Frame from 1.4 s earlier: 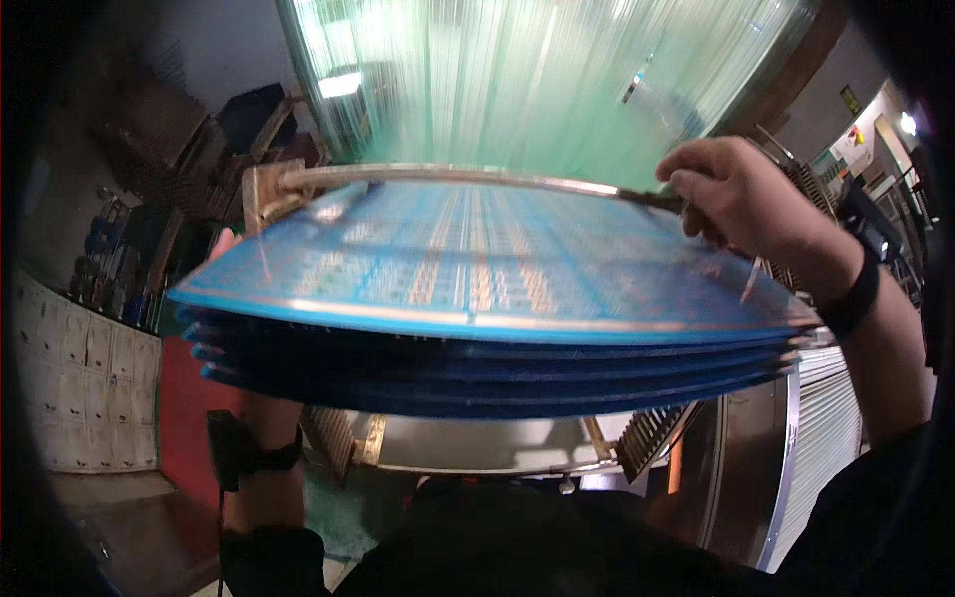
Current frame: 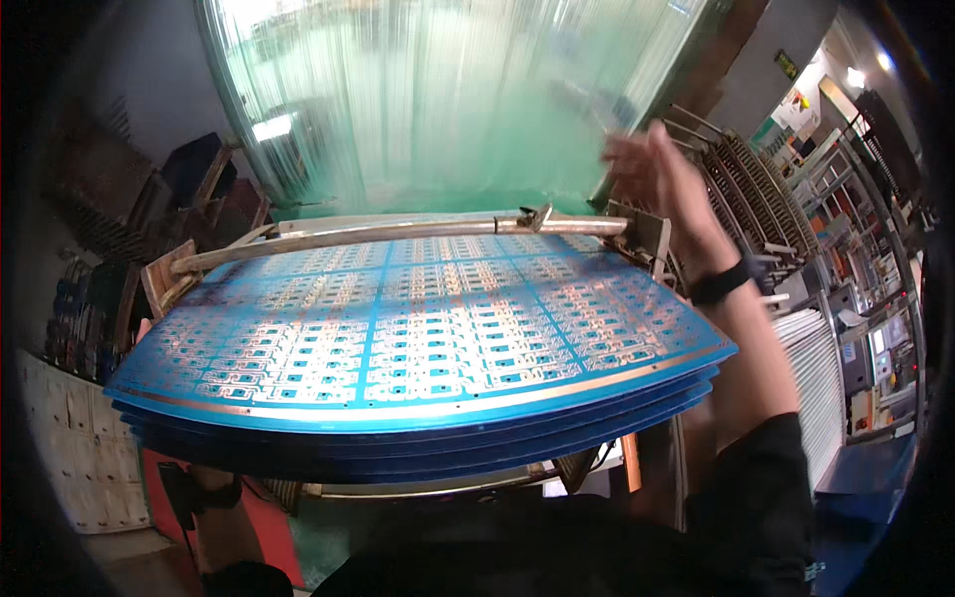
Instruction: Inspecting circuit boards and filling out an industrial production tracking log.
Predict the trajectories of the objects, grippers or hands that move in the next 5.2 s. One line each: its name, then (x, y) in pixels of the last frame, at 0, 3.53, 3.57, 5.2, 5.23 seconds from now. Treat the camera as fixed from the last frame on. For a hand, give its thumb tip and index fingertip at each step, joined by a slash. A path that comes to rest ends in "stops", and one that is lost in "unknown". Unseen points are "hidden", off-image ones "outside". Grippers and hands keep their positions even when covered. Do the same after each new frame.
stack of blue circuit boards: hidden (875, 485) (877, 481) (915, 377) hidden
left hand: (191, 331)/(161, 303) (312, 494)/(280, 449) (313, 494)/(283, 450) (829, 399)/(818, 385) (841, 387)/(833, 378)

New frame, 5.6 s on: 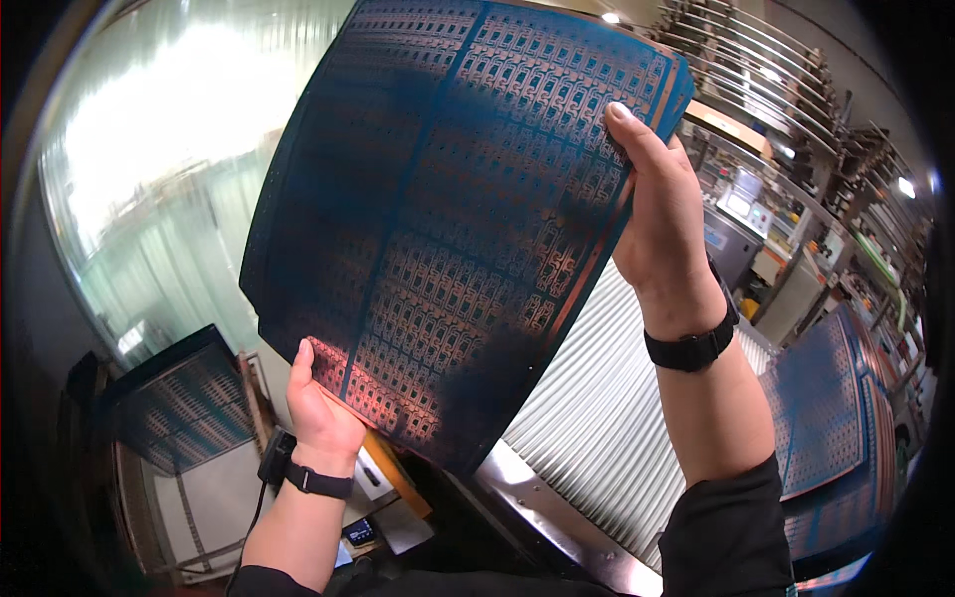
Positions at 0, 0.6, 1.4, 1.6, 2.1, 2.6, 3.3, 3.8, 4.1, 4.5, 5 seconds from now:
stack of blue circuit boards: (448, 224) (233, 278) (179, 391) (195, 384) (173, 387) (134, 374) (93, 354) (82, 353) (80, 346) (93, 332) (119, 351)
left hand: (305, 339)/(334, 323) (133, 430)/(82, 392) (127, 451)/(123, 446) (123, 442)/(119, 421) (116, 437)/(114, 436) (105, 448)/(109, 441) (78, 428)/(85, 420) (67, 425)/(72, 415) (59, 425)/(61, 413) (58, 399)/(63, 391) (71, 411)/(73, 405)
right hand: (617, 109)/(599, 106) (294, 129)/(280, 89) (349, 236)/(345, 223) (376, 356)/(374, 350) (322, 361)/(311, 374) (178, 358)/(190, 311) (111, 348)/(138, 289) (135, 306)/(150, 305) (178, 327)/(172, 304) (213, 315)/(210, 300) (239, 342)/(235, 329)

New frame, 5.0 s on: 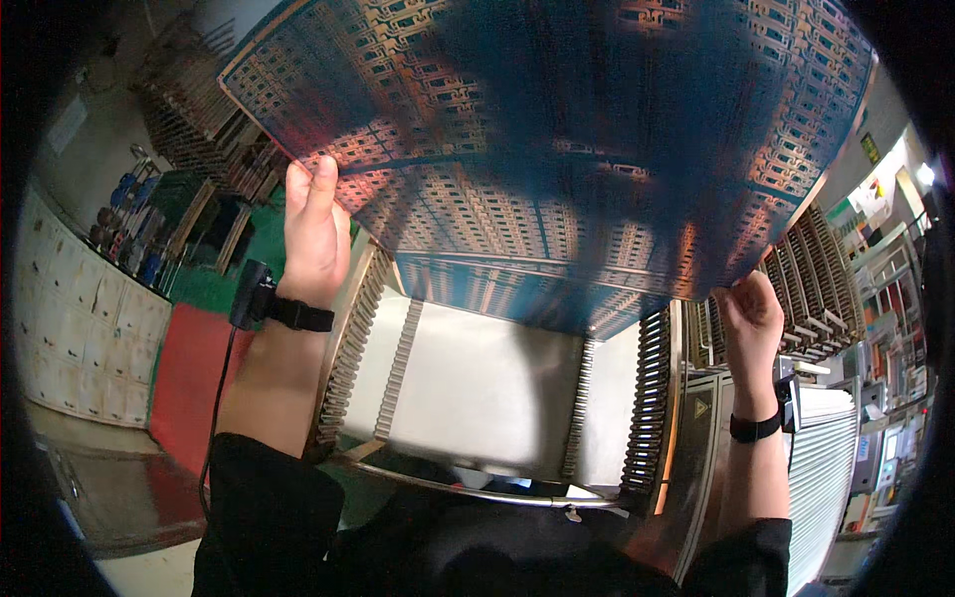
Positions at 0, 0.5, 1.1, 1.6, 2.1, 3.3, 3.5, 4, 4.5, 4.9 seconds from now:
stack of blue circuit boards: (552, 149) (584, 161) (584, 164) (576, 128) (575, 134) (572, 144) (572, 153) (557, 180) (582, 187) (558, 163)
left hand: (319, 155)/(329, 148) (300, 145)/(312, 137) (337, 145)/(345, 136) (272, 126)/(293, 111) (266, 147)/(292, 134) (285, 133)/(303, 134) (308, 137)/(319, 125) (316, 176)/(330, 171) (321, 181)/(330, 167) (280, 170)/(298, 152)
right hand: (721, 292)/(727, 275) (698, 285)/(709, 276) (696, 298)/(708, 286) (773, 280)/(774, 259) (805, 250)/(784, 251) (772, 300)/(784, 272) (765, 305)/(771, 293) (697, 294)/(709, 286) (687, 309)/(697, 298) (765, 294)/(758, 282)

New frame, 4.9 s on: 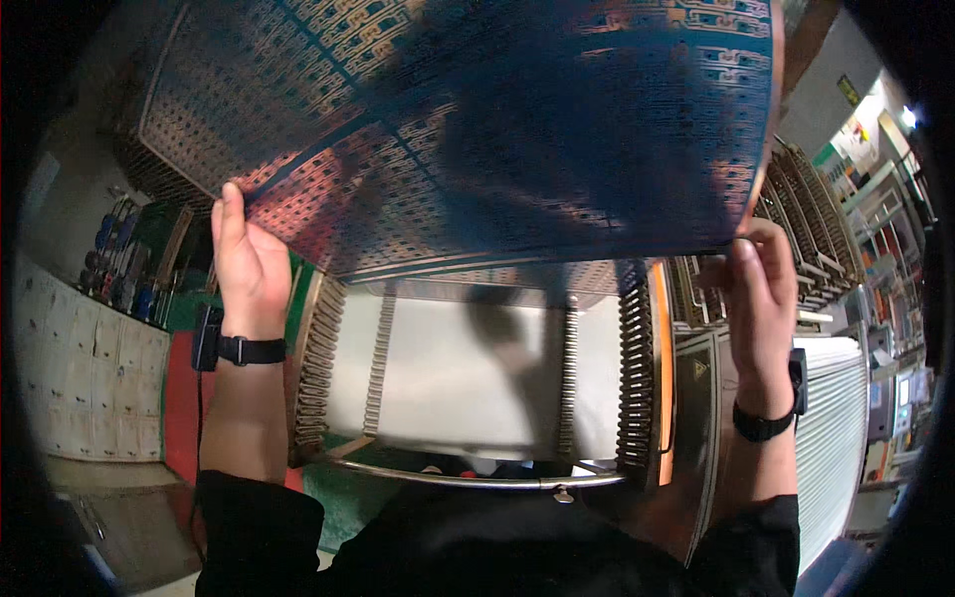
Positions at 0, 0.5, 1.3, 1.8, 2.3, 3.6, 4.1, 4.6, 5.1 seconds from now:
stack of blue circuit boards: (477, 127) (455, 120) (461, 126) (503, 150) (518, 156) hidden outside (495, 69) (463, 116)
left hand: (225, 188)/(241, 167) (244, 185)/(262, 155) (258, 199)/(258, 172) (206, 185)/(225, 159) (213, 171)/(231, 143) unknown
right hand: (744, 237)/(734, 225) (827, 244)/(819, 205) (727, 243)/(733, 198) (674, 242)/(672, 216) (655, 274)/(670, 221) (677, 170)/(695, 99) (816, 148)/(693, 37) (880, 212)/(876, 108) unknown

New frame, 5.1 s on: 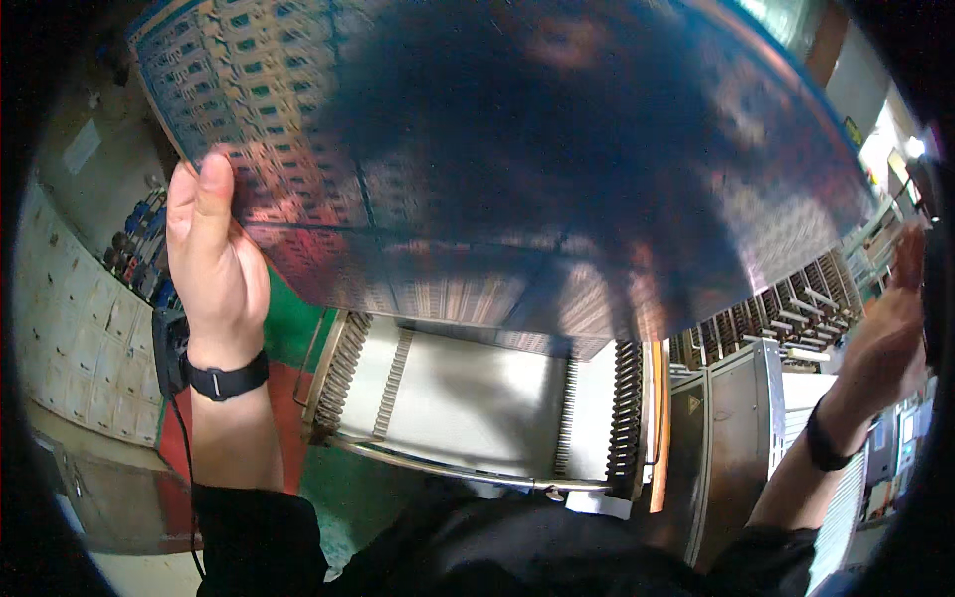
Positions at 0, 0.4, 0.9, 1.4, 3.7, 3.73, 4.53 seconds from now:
stack of blue circuit boards: (500, 164) (519, 153) (504, 188) (500, 200) hidden hidden hidden
left hand: (211, 165)/(234, 136) (212, 145)/(242, 119) (296, 185)/(312, 169) (330, 190)/(344, 180) (572, 365)/(598, 327) (587, 378)/(613, 339) (673, 428)/(689, 405)

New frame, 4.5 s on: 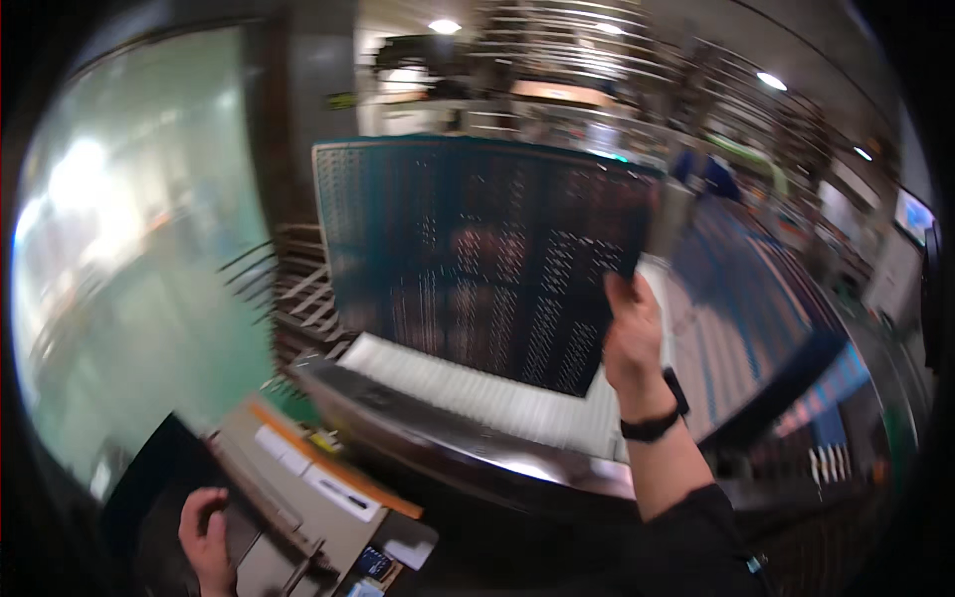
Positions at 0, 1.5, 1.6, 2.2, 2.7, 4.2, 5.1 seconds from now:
slotted metal board rack: (209, 530) (209, 530) (209, 530) (209, 530) (209, 530) (214, 559) (207, 556)
single blue circuit board: (485, 261) (129, 495) (131, 493) (143, 487) (178, 533) (177, 524) (178, 523)
right hand: (618, 279)/(607, 259) (162, 424)/(157, 406) (160, 426)/(154, 407) (152, 411)/(149, 405) (250, 453)/(247, 433) (287, 560)/(280, 554) (283, 562)/(280, 560)

